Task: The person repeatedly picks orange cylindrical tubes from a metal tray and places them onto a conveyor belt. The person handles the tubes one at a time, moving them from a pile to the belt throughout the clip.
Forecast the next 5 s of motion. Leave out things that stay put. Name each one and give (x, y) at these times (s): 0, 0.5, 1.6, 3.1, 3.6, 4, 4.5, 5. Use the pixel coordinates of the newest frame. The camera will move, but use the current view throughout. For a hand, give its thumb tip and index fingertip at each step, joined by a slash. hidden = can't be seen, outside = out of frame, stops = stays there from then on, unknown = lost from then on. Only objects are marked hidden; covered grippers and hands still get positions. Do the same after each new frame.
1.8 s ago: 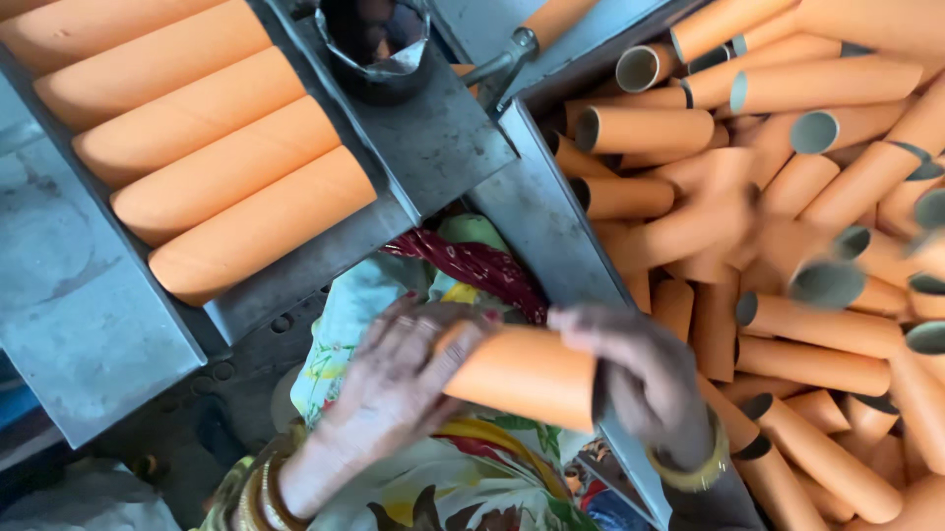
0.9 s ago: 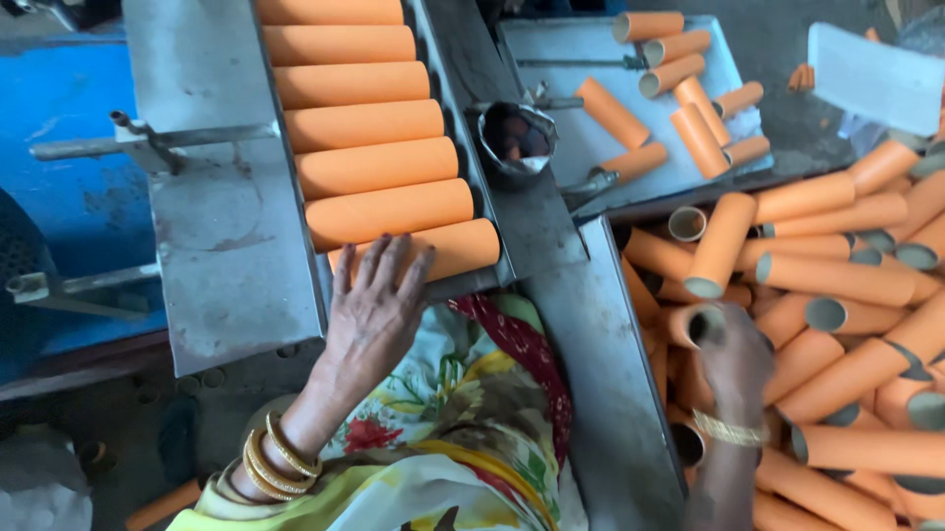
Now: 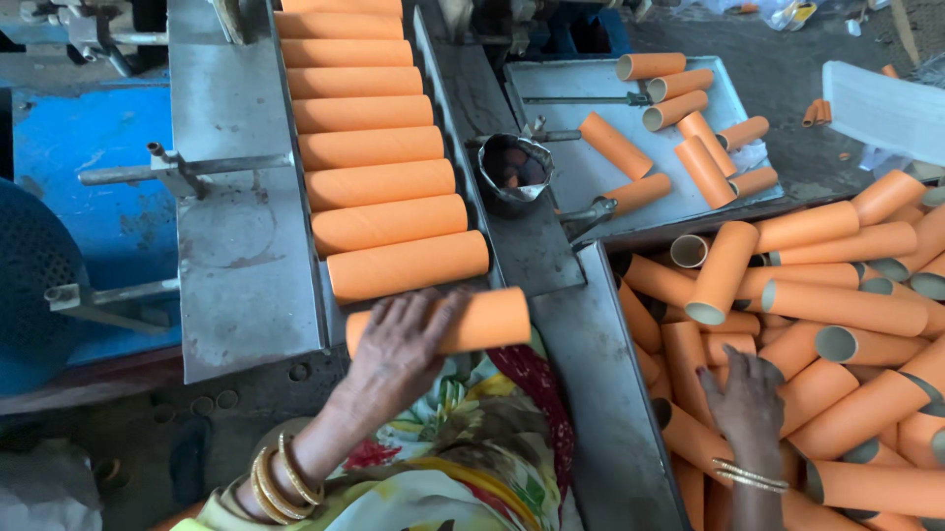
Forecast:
orange cardboard tube: (440, 322) (404, 285) (523, 181) stops
orange cardboard tube: (688, 369) (681, 360) (434, 311) (519, 184) stops
orange cardboard tube: hidden hidden (692, 394) (481, 297) (456, 260) (539, 246) stops
orange cardboard tube: hidden hidden (689, 267) (689, 267) (693, 267) (669, 336) (453, 301) (422, 263)
left hand: (438, 352)/(460, 289) (418, 329)/(423, 271) (436, 343)/(440, 271) (418, 344)/(417, 275) (420, 340)/(417, 280) (529, 403)/(548, 338) (418, 344)/(427, 274) (399, 325)/(399, 269)
right hand: (695, 371)/(725, 347) (680, 385)/(710, 366) (666, 424)/(690, 400) (653, 314)/(671, 276) (683, 283)/(688, 277) (712, 400)/(738, 398) (619, 299)/(616, 280) (641, 318)/(632, 285)

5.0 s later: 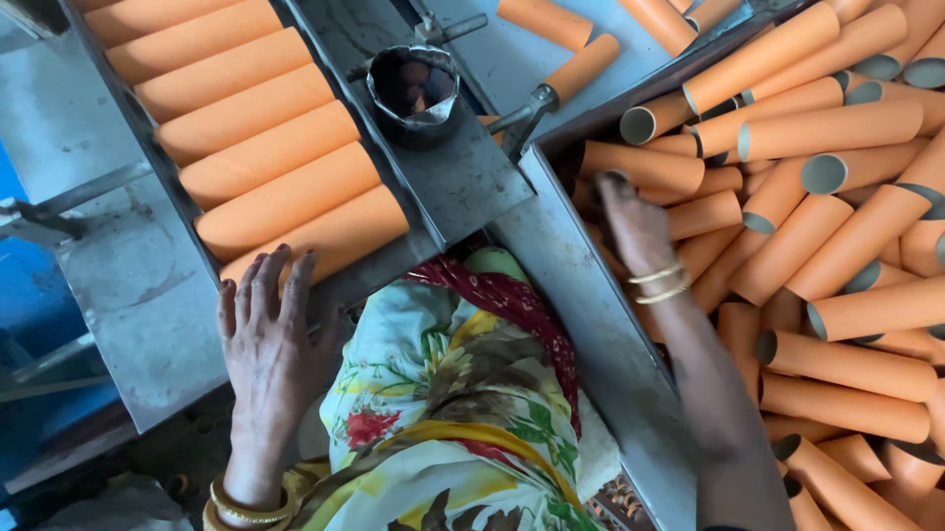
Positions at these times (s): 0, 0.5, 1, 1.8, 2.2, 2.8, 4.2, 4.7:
orange cardboard tube: (317, 243) (235, 118) stops
orange cardboard tube: hidden (606, 197) (608, 179) (402, 280) (329, 236) (244, 147) stops
orange cardboard tube: hidden (648, 277) (648, 277) (648, 277) (649, 275) (555, 309) (272, 189) (272, 189)
orange cardboard tube: (642, 167) (642, 167) (642, 167) (642, 167) (642, 167) (642, 167) (639, 172) (731, 247)
orange cardboard tube: hidden hidden hidden (682, 207) (682, 207) (682, 207) (630, 223) (679, 310)
left hand: (336, 309)/(308, 253) (456, 342)/(453, 291) (444, 356)/(443, 306) (403, 311)/(406, 244) (335, 282)/(308, 215) (503, 354)/(535, 315) (330, 285)/(291, 230) (445, 341)/(418, 267)
right hand: (624, 208)/(605, 174) (685, 213)/(695, 184) (618, 192)/(627, 179) (642, 290)/(669, 235) (640, 311)/(680, 263) (603, 371)/(610, 291) (677, 203)/(712, 161) (803, 330)/(806, 314)

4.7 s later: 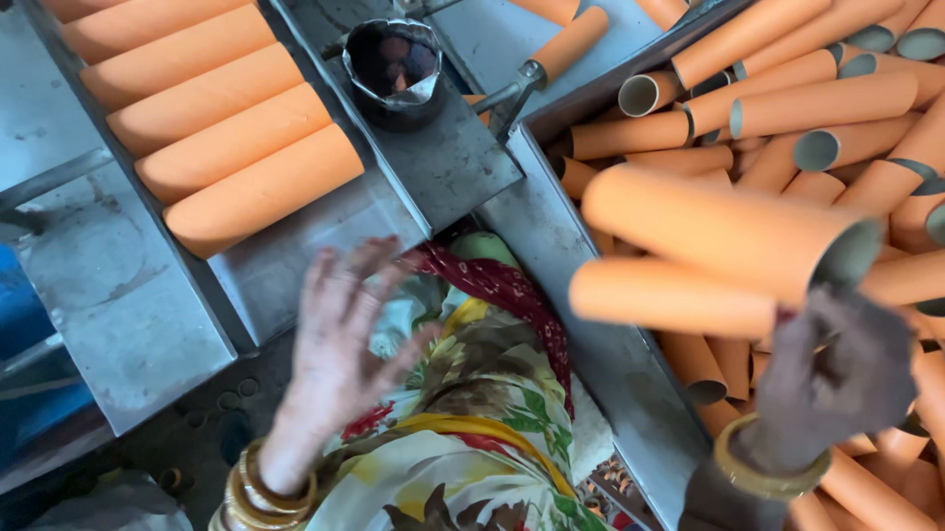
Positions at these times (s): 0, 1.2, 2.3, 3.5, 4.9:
orange cardboard tube: (727, 233) (244, 167) (244, 167) (244, 167) hidden
orange cardboard tube: (673, 298) (409, 319) (265, 192) (265, 192) hidden
orange cardboard tube: hidden hidden (606, 390) (292, 229) hidden
orange cardboard tube: hidden hidden hidden (657, 299) (377, 286)
left hand: (437, 331)/(408, 257) (430, 354)/(435, 275) (523, 410)/(533, 328) (393, 306)/(377, 250) (362, 330)/(361, 266)
right hand: (798, 317)/(801, 301) (626, 316)/(626, 283) (590, 375)/(608, 307) (710, 290)/(709, 277) (721, 353)/(731, 335)

